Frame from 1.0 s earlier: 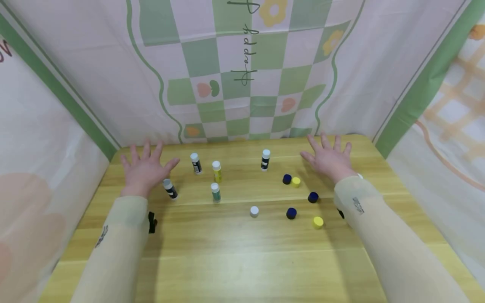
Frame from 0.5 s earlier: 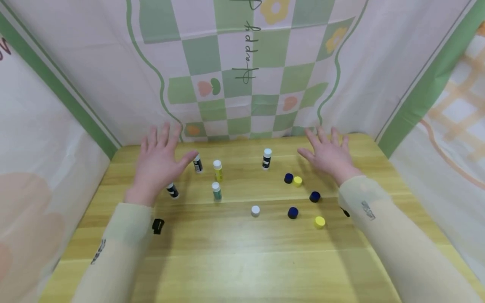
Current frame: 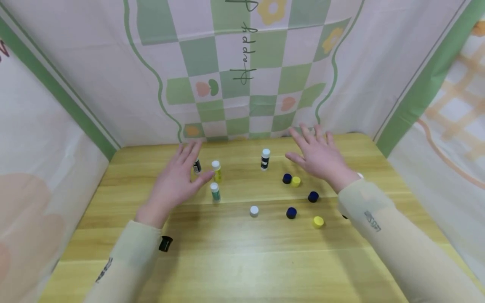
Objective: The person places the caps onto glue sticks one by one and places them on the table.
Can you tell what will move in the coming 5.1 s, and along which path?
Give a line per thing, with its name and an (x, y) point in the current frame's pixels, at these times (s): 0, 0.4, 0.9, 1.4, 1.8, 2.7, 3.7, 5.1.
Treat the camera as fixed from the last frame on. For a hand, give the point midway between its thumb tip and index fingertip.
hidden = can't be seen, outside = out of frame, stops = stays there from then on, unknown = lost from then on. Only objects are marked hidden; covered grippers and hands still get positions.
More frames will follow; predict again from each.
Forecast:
left hand: (218, 156) (224, 171) (229, 183) (228, 187) (228, 191) (229, 197) (228, 198) (231, 193)
right hand: (298, 140) (281, 152) (260, 183) (255, 200) (254, 212) (253, 215) (265, 211) (271, 190)

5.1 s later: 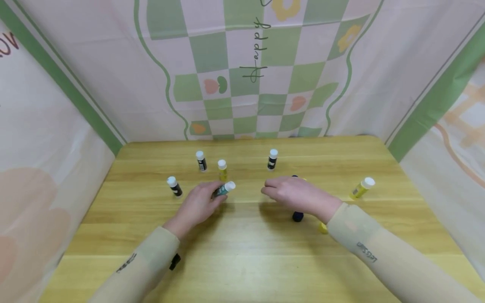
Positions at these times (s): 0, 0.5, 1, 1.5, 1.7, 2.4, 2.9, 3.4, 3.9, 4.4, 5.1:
green glue stick: (224, 189) (229, 189) (232, 190) (236, 190) (238, 190) (242, 189) (244, 190) stops
white cap: hidden hidden (268, 181) (266, 180) (263, 181) (260, 185) (258, 187) stops
left hand: (237, 194) (240, 193) (243, 194) (246, 195) (247, 195) (251, 194) (253, 195) stops
right hand: (278, 192) (279, 187) (279, 181) (277, 182) (274, 182) (272, 187) (269, 189) stops

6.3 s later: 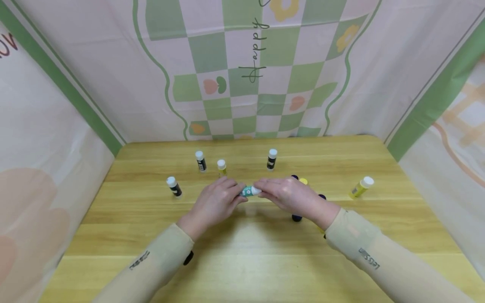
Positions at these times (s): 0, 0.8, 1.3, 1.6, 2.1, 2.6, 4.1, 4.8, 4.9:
green glue stick: (246, 191) (248, 191) (248, 190) (249, 189) (249, 186) (250, 186) (264, 196) (277, 207) (279, 210)
left hand: (257, 193) (258, 193) (259, 192) (260, 191) (262, 188) (266, 187) (261, 196) (233, 189) (228, 186)
right hand: (265, 190) (268, 191) (268, 190) (267, 189) (265, 184) (263, 183) (268, 189) (284, 202) (285, 204)

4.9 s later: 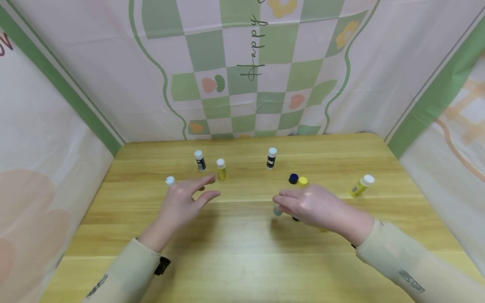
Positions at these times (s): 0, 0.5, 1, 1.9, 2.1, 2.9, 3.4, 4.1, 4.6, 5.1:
green glue stick: (278, 210) (284, 222) (289, 231) (293, 232) stops
left hand: (228, 186) (204, 175) (181, 169) (171, 171) (172, 174) (180, 182) (183, 182) (189, 190) (190, 190) (190, 185)
right hand: (284, 204) (291, 215) (296, 224) (300, 229) (300, 229) (300, 229) (305, 218) (315, 198) (315, 193) (310, 194)

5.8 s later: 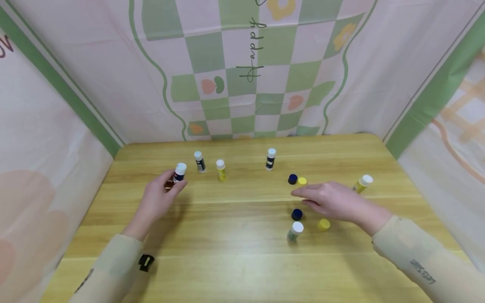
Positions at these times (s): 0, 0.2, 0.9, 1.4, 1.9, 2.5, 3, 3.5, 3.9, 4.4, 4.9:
dark blue glue stick: (179, 175) (181, 173) (187, 171) (190, 170) (195, 171) (199, 173) (200, 173) (202, 174) (203, 175) stops
dark blue cap: (297, 215) (297, 215) (297, 215) (296, 216) (296, 216) (295, 215) (295, 210) (296, 198) (298, 191) (299, 182) (296, 173)
left hand: (194, 178) (196, 176) (201, 173) (205, 172) (209, 173) (212, 175) (214, 176) (215, 177) stops
right hand: (308, 200) (307, 202) (304, 211) (304, 214) (304, 215) (305, 216) (305, 210) (307, 200) (308, 194) (309, 184) (308, 174)

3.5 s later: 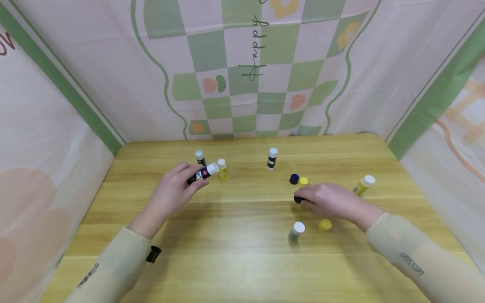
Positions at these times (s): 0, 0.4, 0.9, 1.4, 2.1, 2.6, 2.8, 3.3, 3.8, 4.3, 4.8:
dark blue glue stick: (203, 173) (204, 175) (206, 176) (206, 177) (207, 177) (212, 176) (215, 176) (222, 176) (230, 176) (236, 177) (240, 178)
dark blue cap: (298, 199) (300, 192) (301, 182) (299, 174) (296, 168) (293, 167) (291, 167) (282, 167) (273, 168) (268, 171) (264, 175)
left hand: (217, 176) (217, 177) (219, 179) (219, 179) (220, 180) (226, 179) (229, 179) (235, 179) (242, 178) (247, 180) (252, 181)
right hand: (309, 200) (310, 194) (311, 184) (310, 175) (307, 170) (305, 168) (304, 169) (294, 169) (285, 170) (279, 174) (275, 179)

